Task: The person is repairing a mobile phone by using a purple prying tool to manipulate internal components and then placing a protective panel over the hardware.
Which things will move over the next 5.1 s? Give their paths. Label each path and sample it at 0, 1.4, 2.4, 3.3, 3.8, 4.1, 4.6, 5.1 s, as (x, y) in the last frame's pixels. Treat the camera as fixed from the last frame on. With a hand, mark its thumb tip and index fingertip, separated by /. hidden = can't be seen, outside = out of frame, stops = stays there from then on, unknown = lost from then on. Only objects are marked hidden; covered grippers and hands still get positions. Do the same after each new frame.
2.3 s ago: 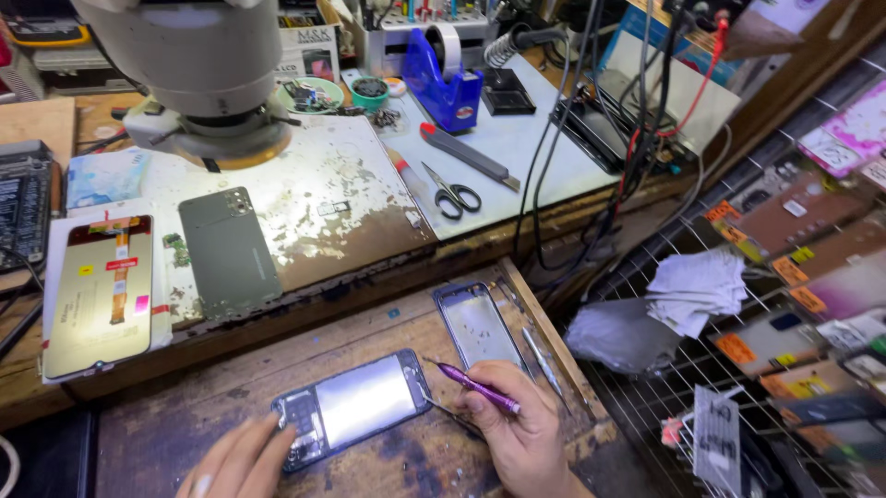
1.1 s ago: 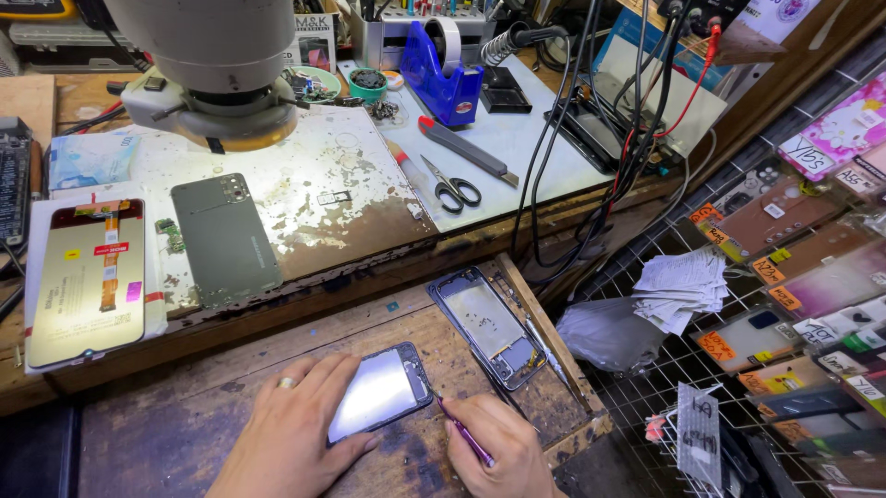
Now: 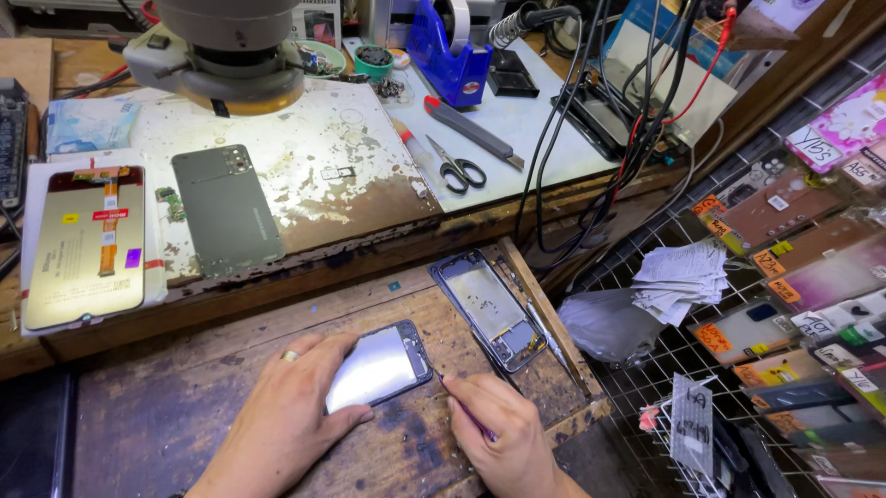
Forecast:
purple prying tool: (468, 411) (467, 396) (464, 397) (465, 395) (464, 392) (465, 396) (463, 392) (459, 390)
left hand: (365, 409)/(358, 327) (405, 396)/(381, 322) (400, 390)/(387, 325) stops
right hand: (453, 400)/(449, 378) (446, 385)/(441, 366) (440, 384)/(439, 367) (441, 382)/(438, 366) (440, 380)/(437, 362) (441, 381)/(438, 364) (436, 378)/(433, 360) (434, 376)/(429, 358)

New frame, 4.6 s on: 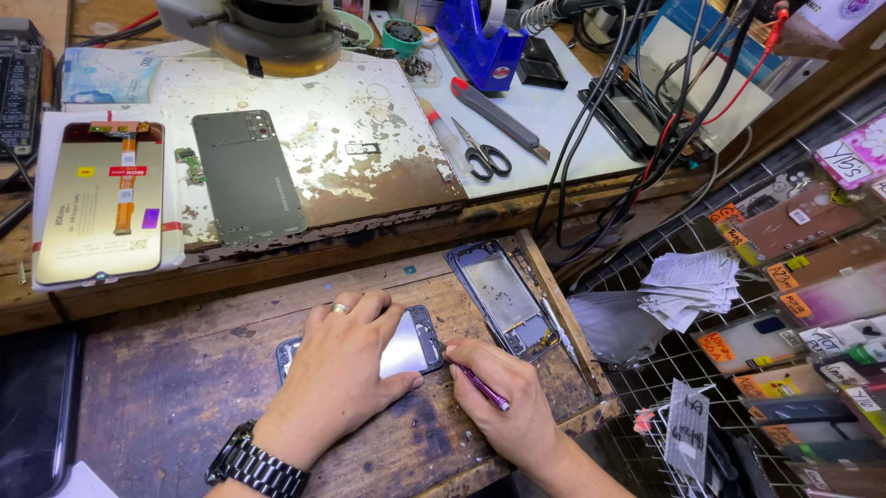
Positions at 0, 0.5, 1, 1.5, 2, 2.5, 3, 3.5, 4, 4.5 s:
purple prying tool: (480, 386) (477, 385) (476, 381) (514, 352) (423, 330) (493, 296) (564, 382) (506, 379) (537, 367) (483, 384)
black tweezers: hidden hidden hidden hidden hidden hidden (552, 392) (509, 351) (511, 383) (511, 383)
opened phone chassis with silver plate: (383, 346) (383, 348) (383, 347) (380, 350) (380, 350) (381, 350) (381, 355) (370, 363) stops
left hand: (411, 381)/(401, 315) (411, 382)/(401, 314) (411, 381)/(402, 312) (409, 384)/(398, 316) (407, 383)/(398, 316) (408, 386)/(397, 316) (386, 407)/(365, 309) (364, 409)/(358, 325) (366, 421)/(355, 332) (378, 419)/(366, 326)
right hand: (454, 371)/(451, 352) (452, 368)/(448, 349) (449, 364)/(447, 345) (477, 337)/(464, 328) (433, 342)/(441, 333) (475, 312)/(480, 325) (551, 385)/(542, 375) (512, 389)/(509, 366) (522, 357)/(512, 344) (464, 382)/(473, 373)

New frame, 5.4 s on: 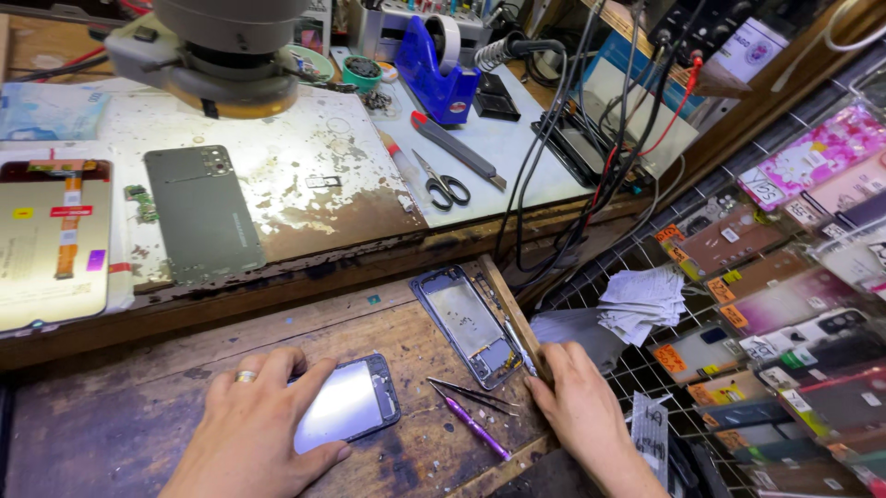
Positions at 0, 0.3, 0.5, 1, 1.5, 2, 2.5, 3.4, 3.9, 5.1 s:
silver precision knife: (521, 350) (517, 345) (512, 337) (521, 333) (408, 344) (412, 348) (411, 351) (399, 370) (389, 361) hidden
right hand: (533, 380)/(548, 355) (534, 371)/(543, 361) (528, 368)/(538, 357) (537, 357)/(539, 340) (400, 371)/(423, 304) (404, 372)/(431, 313) (402, 375)/(427, 319) (403, 358)/(407, 328) (395, 368)/(386, 330) (421, 356)/(407, 332)

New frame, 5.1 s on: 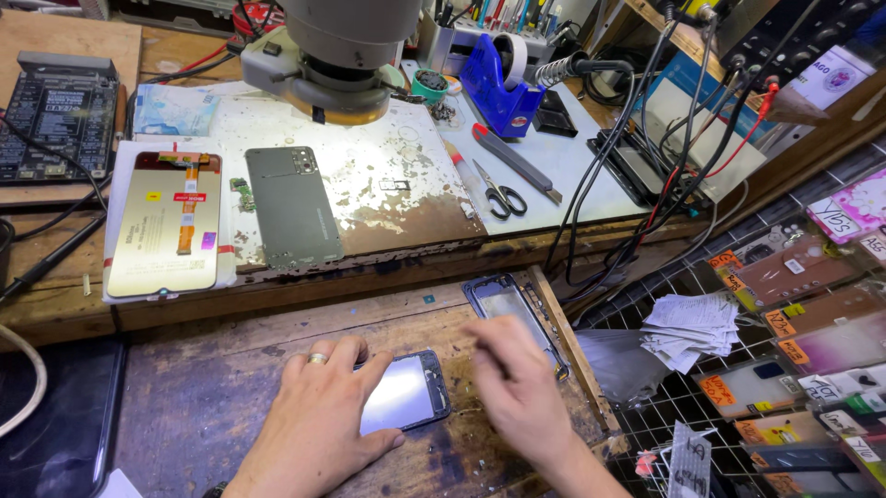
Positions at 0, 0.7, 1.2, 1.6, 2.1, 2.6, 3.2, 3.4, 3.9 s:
right hand: (480, 355)/(468, 330) (452, 388)/(450, 377) (526, 341)/(531, 349) (489, 389)/(489, 377) (486, 414)/(491, 398) (435, 377)/(444, 366) (436, 374)/(447, 367) stops

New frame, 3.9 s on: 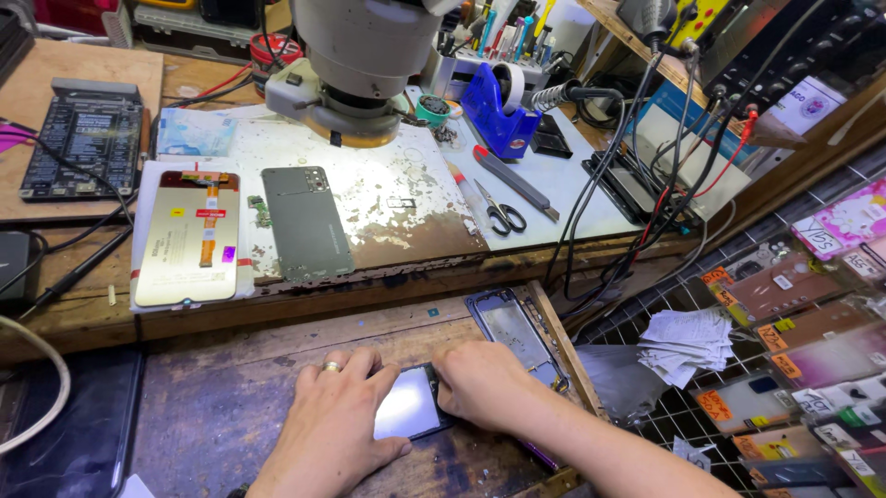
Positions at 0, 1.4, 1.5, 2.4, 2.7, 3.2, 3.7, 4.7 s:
silver precision knife: hidden (518, 345) (514, 400) (538, 425) (466, 431) (385, 419) (369, 429) (340, 440)
opened phone chassis with silver plate: (400, 407) (369, 411) (373, 409) (387, 411) (374, 410) (375, 406) stops
left hand: (402, 453)/(398, 366) (325, 477)/(304, 378) (334, 474)/(311, 372) (351, 478)/(347, 371) (326, 478)/(310, 371) (326, 475)/(301, 374) (324, 477)/(300, 376) (317, 480)/(301, 382)
right hand: (447, 380)/(453, 373) (500, 349)/(486, 337) (515, 397)/(501, 372) (533, 432)/(554, 400) (458, 444)/(480, 391) (377, 438)/(390, 391) (360, 447)/(367, 401) (339, 463)/(331, 425)

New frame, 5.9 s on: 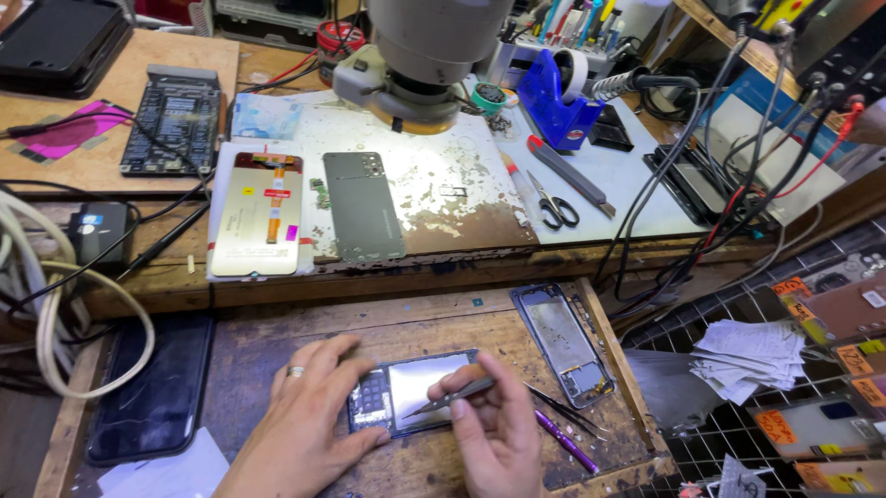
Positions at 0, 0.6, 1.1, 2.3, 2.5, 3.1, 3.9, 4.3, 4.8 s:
purple prying tool: (565, 441) (565, 441) (565, 441) (590, 393) (591, 393) (598, 424) (586, 416) (582, 419) (573, 422)
silver precision knife: (457, 394) (566, 411) (551, 451) (543, 433) (543, 433) hidden hidden hidden hidden
opened phone chassis with silver plate: (417, 391) (365, 411) (371, 409) (434, 394) (434, 394) (411, 395) (405, 396) (405, 397) (435, 401)
left hand: (382, 441)/(370, 361) (469, 400)/(458, 393) (531, 349)/(517, 346) (449, 438)/(440, 356) (449, 437)/(442, 354) (483, 386)/(485, 381) (487, 380)/(478, 375) (486, 385)/(478, 376) (475, 407)/(469, 374)
right hand: (460, 408)/(483, 354) (567, 419)/(605, 380) (551, 459)/(582, 423) (577, 421)/(579, 404) (582, 428)/(572, 393) (562, 418)/(542, 389) (515, 415)/(514, 394) (512, 421)/(513, 400) (505, 420)/(507, 400)

